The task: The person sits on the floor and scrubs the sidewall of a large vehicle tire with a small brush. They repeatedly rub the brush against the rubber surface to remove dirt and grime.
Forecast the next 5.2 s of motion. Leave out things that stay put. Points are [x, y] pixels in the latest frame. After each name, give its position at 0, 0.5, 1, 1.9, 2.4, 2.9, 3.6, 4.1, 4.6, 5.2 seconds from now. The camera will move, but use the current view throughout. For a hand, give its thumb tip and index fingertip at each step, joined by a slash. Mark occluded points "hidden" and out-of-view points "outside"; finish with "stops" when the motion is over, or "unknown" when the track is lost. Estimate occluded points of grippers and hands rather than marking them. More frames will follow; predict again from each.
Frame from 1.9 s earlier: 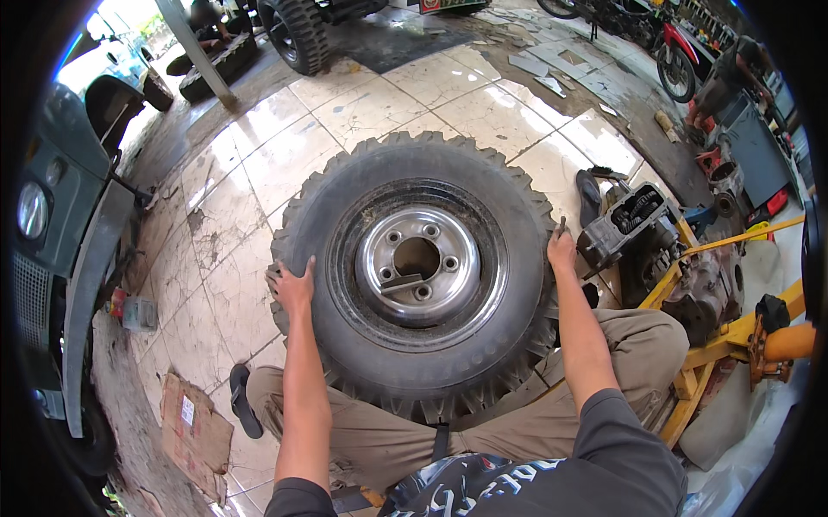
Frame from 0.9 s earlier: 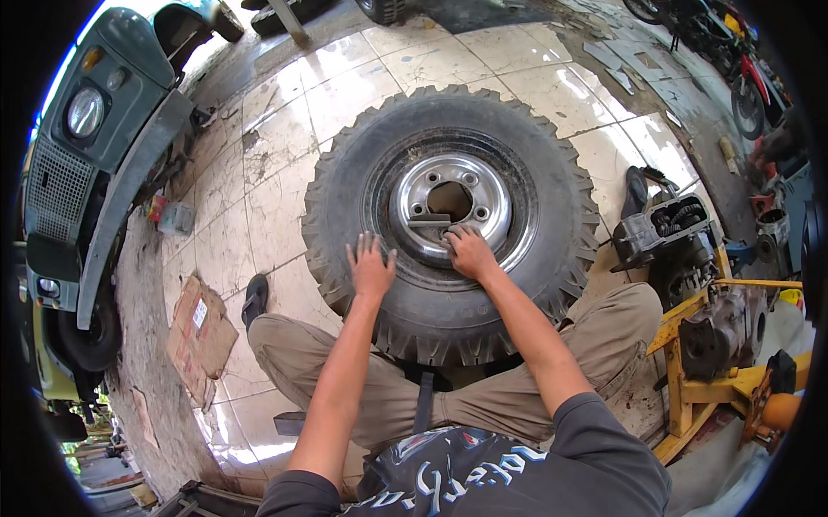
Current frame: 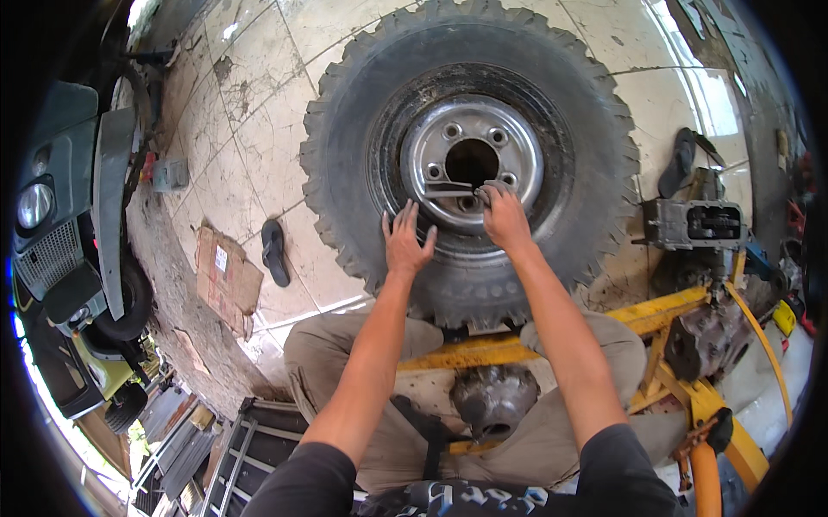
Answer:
small gray abrasive scrubbing piece: [484, 194] [547, 265] [555, 343] [447, 349] [401, 318] [416, 321] [449, 326] [454, 346] [425, 317] [562, 193]
left hand: [432, 227]/[413, 204] [458, 292]/[449, 273] [387, 286]/[388, 269] [333, 193]/[334, 174] [321, 112]/[307, 116] [319, 131]/[303, 140] [410, 272]/[411, 244] [372, 254]/[374, 233] [397, 226]/[397, 216] [498, 203]/[482, 180]
right hand: [486, 204]/[485, 190] [542, 260]/[548, 266] [557, 333]/[548, 341] [450, 340]/[453, 338] [413, 315]/[410, 311] [434, 323]/[423, 316] [453, 325]/[449, 320] [452, 340]/[460, 334] [427, 308]/[445, 300] [559, 188]/[565, 191]

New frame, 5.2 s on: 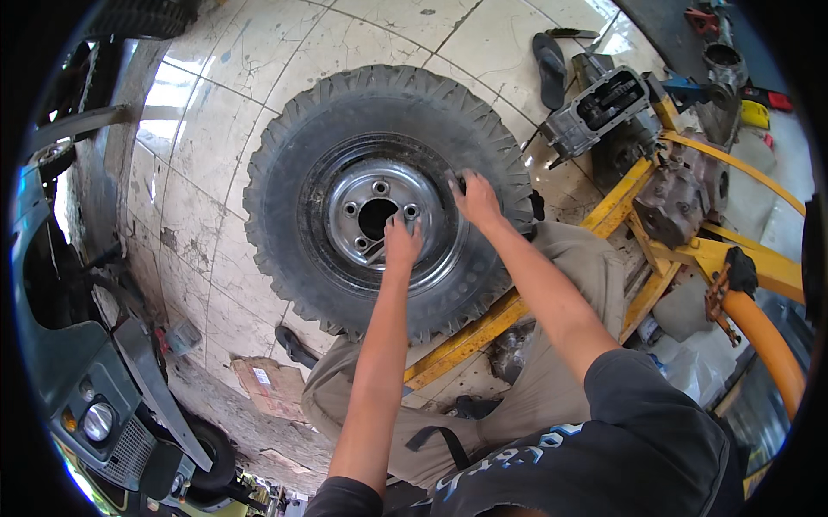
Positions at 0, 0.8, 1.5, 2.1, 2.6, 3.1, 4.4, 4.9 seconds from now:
small gray abrasive scrubbing piece: [458, 182] [446, 143] [462, 186] [444, 183] [445, 189] [445, 167] [463, 215] [463, 217]
left hand: [418, 221]/[397, 211] [437, 202]/[398, 188] [435, 194]/[390, 179] [419, 207]/[406, 192] [418, 206]/[409, 192] [420, 208]/[410, 194] [418, 200]/[400, 196] [421, 212]/[404, 206]
right hand: [452, 181]/[460, 178] [435, 144]/[442, 140] [455, 199]/[457, 185] [441, 199]/[444, 177] [443, 202]/[443, 180] [447, 188]/[441, 166] [462, 226]/[462, 207] [460, 228]/[460, 209]

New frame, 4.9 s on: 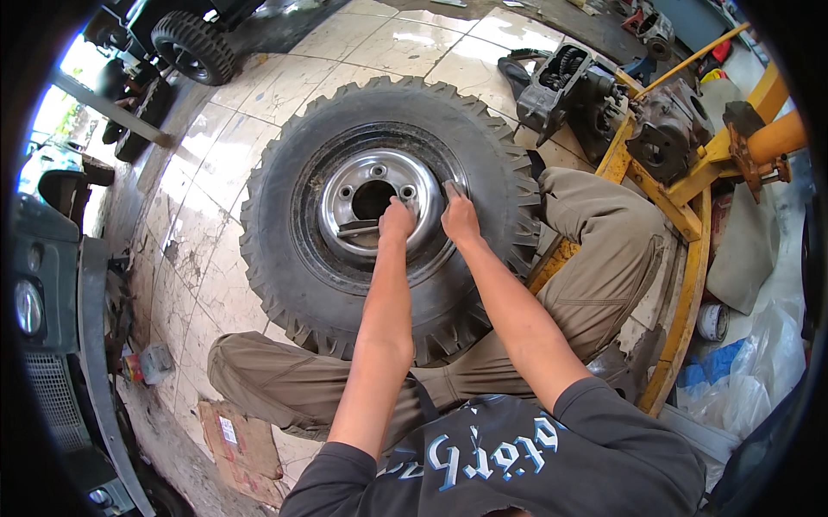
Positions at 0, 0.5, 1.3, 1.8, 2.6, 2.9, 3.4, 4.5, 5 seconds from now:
small gray abrasive scrubbing piece: [453, 189] [444, 204] [453, 200] [450, 196] [429, 184] [429, 173] [428, 170] stops
left hand: [411, 202]/[395, 203] [417, 207]/[397, 202] [413, 207]/[392, 205] [402, 210]/[380, 210] [402, 216]/[392, 220] [404, 212]/[397, 210] stops
right hand: [452, 202]/[448, 181] [449, 217]/[441, 197] [452, 204]/[448, 188] [446, 193]/[445, 185] [416, 198]/[429, 182] [409, 191]/[431, 169] [405, 196]/[432, 169] [408, 196]/[430, 169] [411, 188]/[430, 165]

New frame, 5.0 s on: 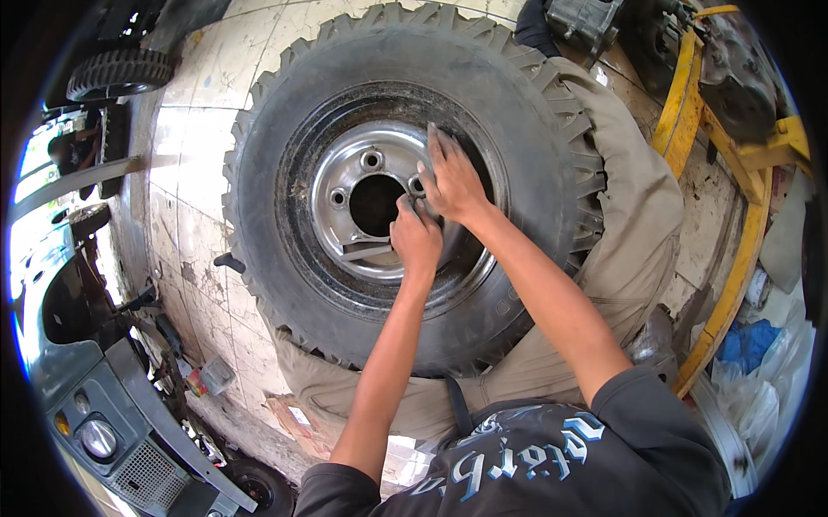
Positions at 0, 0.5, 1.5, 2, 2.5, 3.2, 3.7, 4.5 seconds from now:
small gray abrasive scrubbing piece: [435, 134] [436, 140] [444, 157] [461, 184] [524, 109] [523, 121] [505, 139] [525, 123]
left hand: [420, 205]/[409, 197] [418, 207]/[407, 198] [421, 214]/[406, 202] [412, 203]/[402, 195] [460, 231]/[416, 196] [428, 168]/[387, 157] [430, 180]/[405, 162] [422, 173]/[430, 150]
right hand: [421, 172]/[439, 129] [425, 174]/[440, 134] [416, 202]/[441, 150] [441, 202]/[457, 172] [509, 116]/[509, 104] [507, 114]/[503, 112] [489, 137]/[488, 135] [517, 105]/[507, 110]

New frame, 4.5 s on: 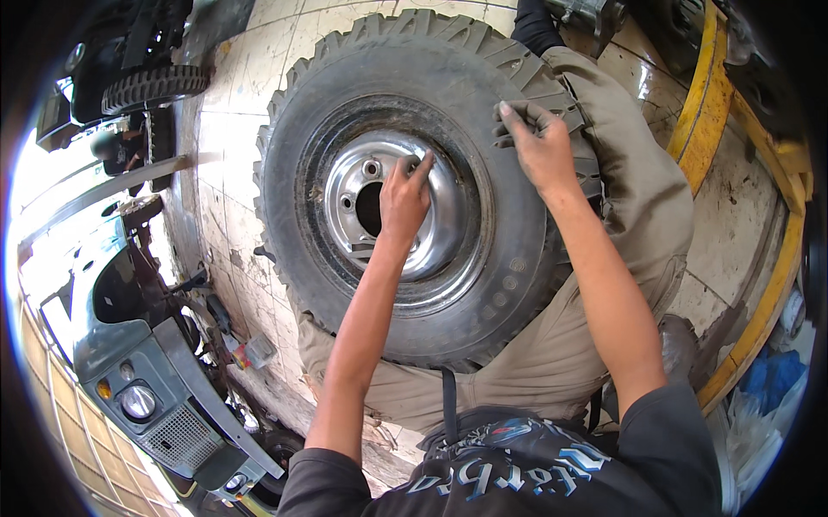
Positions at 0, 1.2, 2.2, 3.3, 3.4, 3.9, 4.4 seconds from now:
small gray abrasive scrubbing piece: [514, 124] [505, 136] [503, 139] [498, 148] stops
left hand: [423, 176]/[429, 154] [430, 167]/[423, 164] [450, 184]/[439, 173] [453, 184]/[449, 164] [449, 187]/[450, 167] [433, 186]/[449, 172] [429, 173]/[438, 156]
right hand: [502, 107]/[496, 111] [492, 124]/[490, 131] [494, 125]/[488, 136] [492, 133]/[485, 143] stops

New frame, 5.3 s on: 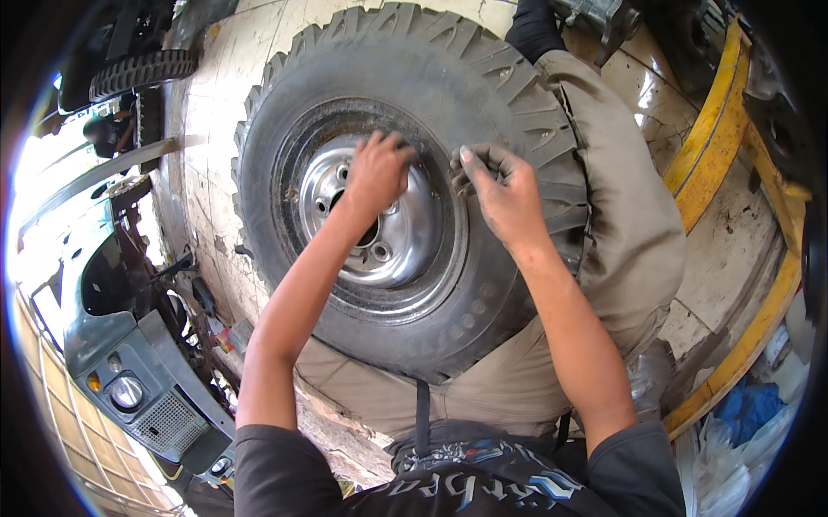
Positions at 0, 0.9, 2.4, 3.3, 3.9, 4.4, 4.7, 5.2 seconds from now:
small gray abrasive scrubbing piece: [467, 168] [471, 170] [449, 163] [442, 151] [448, 170] [448, 232] [428, 258] [408, 263]
folded gray sandpaper strip: [341, 253] [341, 253] [341, 253] [341, 253] [341, 253] [353, 252] [353, 248] [381, 285]
left hand: [404, 177]/[418, 163] [415, 192]/[428, 180] [426, 230]/[421, 221] [433, 231]/[423, 224] [421, 237]/[413, 226] [377, 247]/[361, 229] [372, 245]/[358, 221] [383, 262]/[389, 246]
right hand: [464, 150]/[456, 160] [465, 151]/[459, 160] [440, 169]/[446, 160] [436, 157]/[432, 147] [440, 175]/[438, 166] [442, 241]/[450, 223] [418, 263]/[423, 245] [391, 274]/[397, 256]

